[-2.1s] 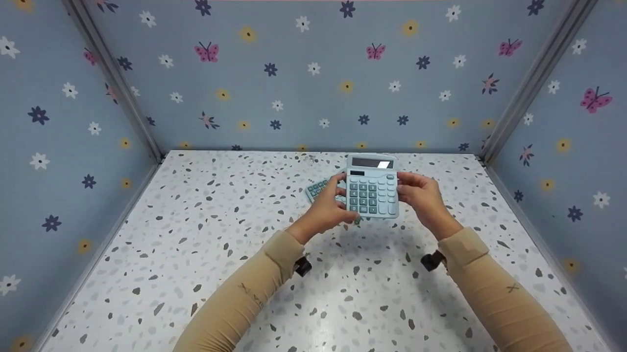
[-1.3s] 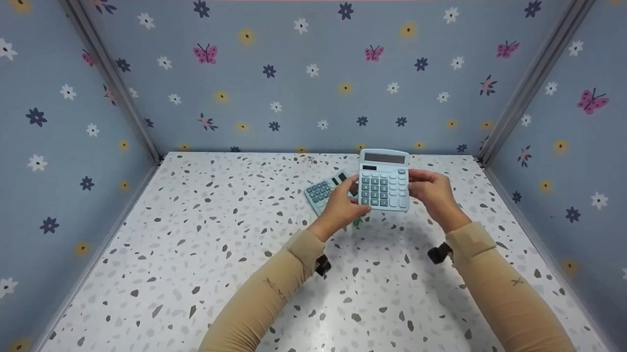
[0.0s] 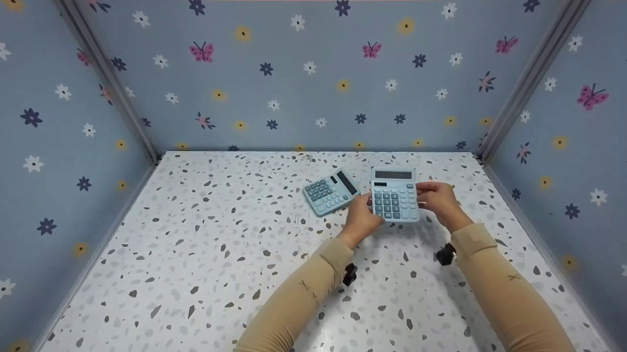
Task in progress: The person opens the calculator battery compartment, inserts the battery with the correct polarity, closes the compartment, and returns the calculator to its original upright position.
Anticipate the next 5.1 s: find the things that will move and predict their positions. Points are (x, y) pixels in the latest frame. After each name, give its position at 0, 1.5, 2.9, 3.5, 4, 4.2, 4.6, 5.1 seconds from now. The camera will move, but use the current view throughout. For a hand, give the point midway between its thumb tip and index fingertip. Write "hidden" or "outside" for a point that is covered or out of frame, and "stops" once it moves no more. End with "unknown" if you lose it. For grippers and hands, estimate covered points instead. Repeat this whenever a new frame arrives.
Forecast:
light blue calculator: (395, 195) (403, 216) stops
left hand: (374, 205) (381, 227) (376, 208) (361, 199) (337, 194) (330, 190) (320, 185) (309, 178)
right hand: (409, 187) (416, 208) (417, 193) (411, 184) (400, 182) (394, 180) (385, 178) (373, 175)

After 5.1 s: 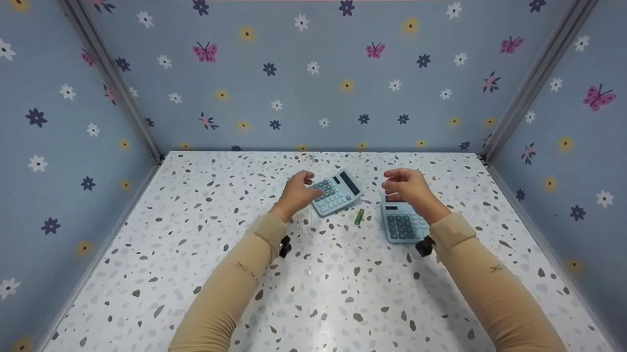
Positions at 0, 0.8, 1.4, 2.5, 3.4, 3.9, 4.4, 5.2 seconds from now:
left hand: (312, 178) (304, 178) (304, 182) (307, 185) (299, 179) (297, 180) (299, 187) (302, 197)
right hand: (376, 176) (365, 179) (358, 184) (354, 187) (353, 180) (355, 179) (357, 184) (359, 192)

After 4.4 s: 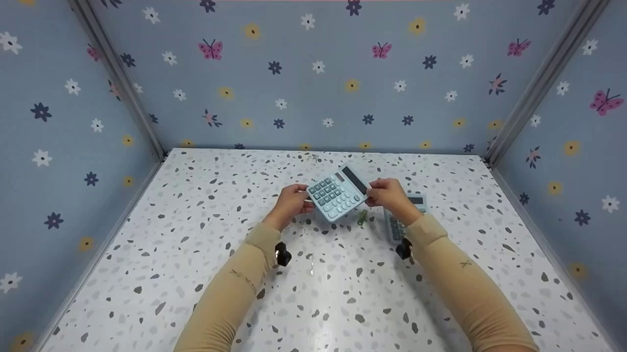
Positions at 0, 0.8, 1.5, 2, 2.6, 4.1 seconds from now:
light blue calculator: (338, 193) (340, 202) (343, 206) (347, 206) (350, 211) (356, 216)
left hand: (302, 186) (305, 196) (309, 200) (312, 201) (322, 208) (333, 225)
right hand: (361, 185) (362, 193) (365, 194) (369, 191) (371, 194) (372, 200)

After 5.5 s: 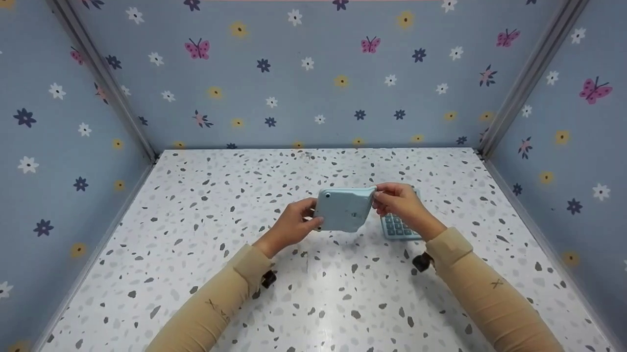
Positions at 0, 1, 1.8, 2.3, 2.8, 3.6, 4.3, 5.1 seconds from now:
right hand: (365, 189) (364, 185) (358, 191) (357, 189) (355, 187) (344, 197) stops

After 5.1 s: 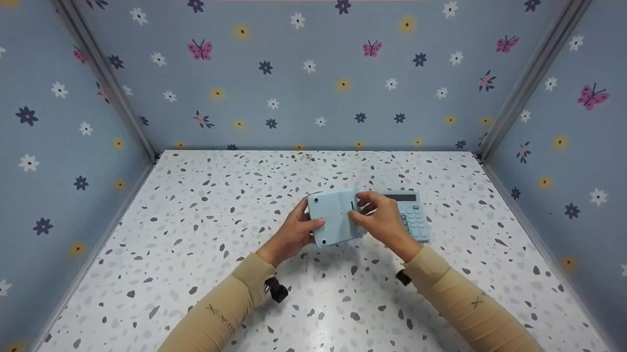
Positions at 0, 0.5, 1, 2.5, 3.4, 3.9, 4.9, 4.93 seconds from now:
light blue calculator: (338, 217) (336, 217) (334, 218) (326, 214) (318, 213) (314, 212) stops
light blue battery cover: (356, 210) (354, 209) (352, 209) (356, 204) (359, 208) (358, 217) (357, 234) (357, 234)
left hand: (318, 202) (314, 202) (313, 202) (305, 200) (294, 198) (292, 197) stops
right hand: (345, 201) (342, 203) (342, 204) (347, 199) (351, 203) (351, 212) (349, 229) (349, 230)

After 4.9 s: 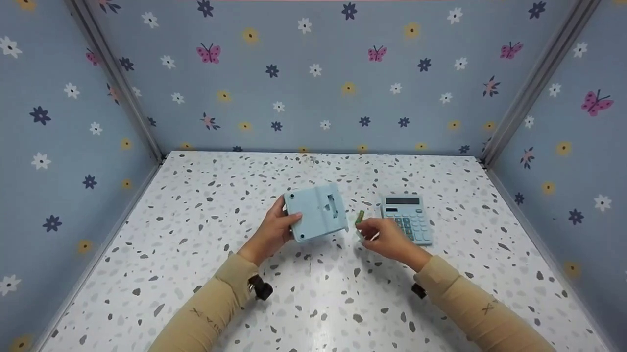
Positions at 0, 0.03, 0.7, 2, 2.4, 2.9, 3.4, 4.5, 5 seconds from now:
light blue battery cover: (361, 237) (360, 237) (361, 247) (360, 252) stops
right hand: (353, 232) (352, 232) (353, 245) (351, 248) (353, 239) (355, 227) (356, 218) (353, 206) (352, 208)

